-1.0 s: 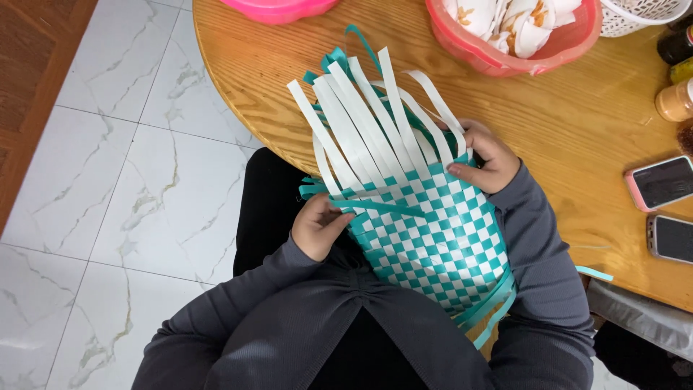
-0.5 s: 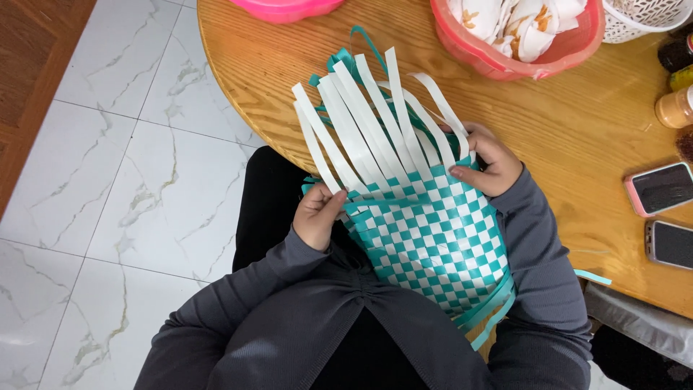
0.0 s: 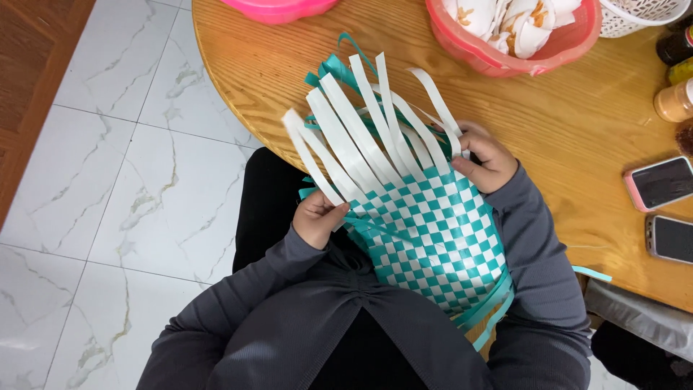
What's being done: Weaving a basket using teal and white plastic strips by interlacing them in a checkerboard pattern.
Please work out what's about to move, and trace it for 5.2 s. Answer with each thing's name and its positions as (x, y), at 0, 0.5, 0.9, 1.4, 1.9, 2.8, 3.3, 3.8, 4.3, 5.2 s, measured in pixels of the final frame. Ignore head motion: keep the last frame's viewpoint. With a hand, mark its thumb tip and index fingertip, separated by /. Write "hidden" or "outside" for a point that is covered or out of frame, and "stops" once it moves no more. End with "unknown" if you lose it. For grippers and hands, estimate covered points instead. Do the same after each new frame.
left hand: (349, 199)/(343, 208) (347, 195)/(355, 172) (359, 191)/(361, 187) (358, 187)/(361, 177) (356, 191)/(360, 196) (357, 207)/(355, 199) (354, 214)/(356, 193) (359, 212)/(354, 195) (361, 220)/(347, 198) (356, 197)/(359, 195)
right hand: (451, 158)/(452, 160) (447, 156)/(452, 160) (447, 158)/(451, 160) (456, 150)/(464, 103) (373, 218)/(357, 178) (376, 185)/(369, 181) (374, 194)/(371, 183) (373, 196)/(372, 181) (374, 194)/(372, 179) (376, 201)/(375, 180)

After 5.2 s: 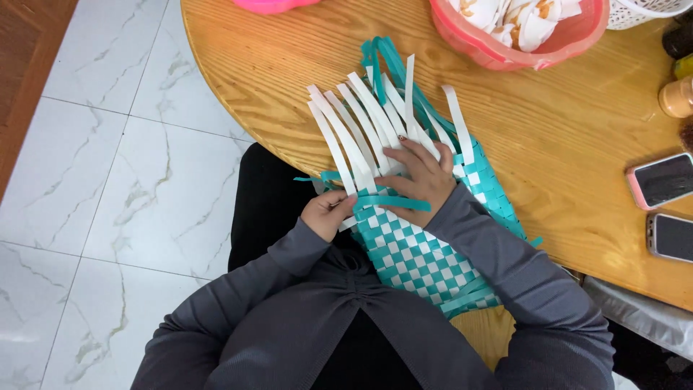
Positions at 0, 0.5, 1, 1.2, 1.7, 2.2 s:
left hand: (356, 197)/(359, 195) (356, 198)/(355, 200) (357, 197)/(353, 202) (361, 201)/(357, 198) (403, 185)/(401, 169) (403, 178)/(394, 180)
right hand: (377, 202)/(376, 181) (385, 188)/(397, 181) (400, 173)/(425, 169) (403, 172)/(428, 166) (407, 168)/(432, 164) (458, 146)/(475, 119)

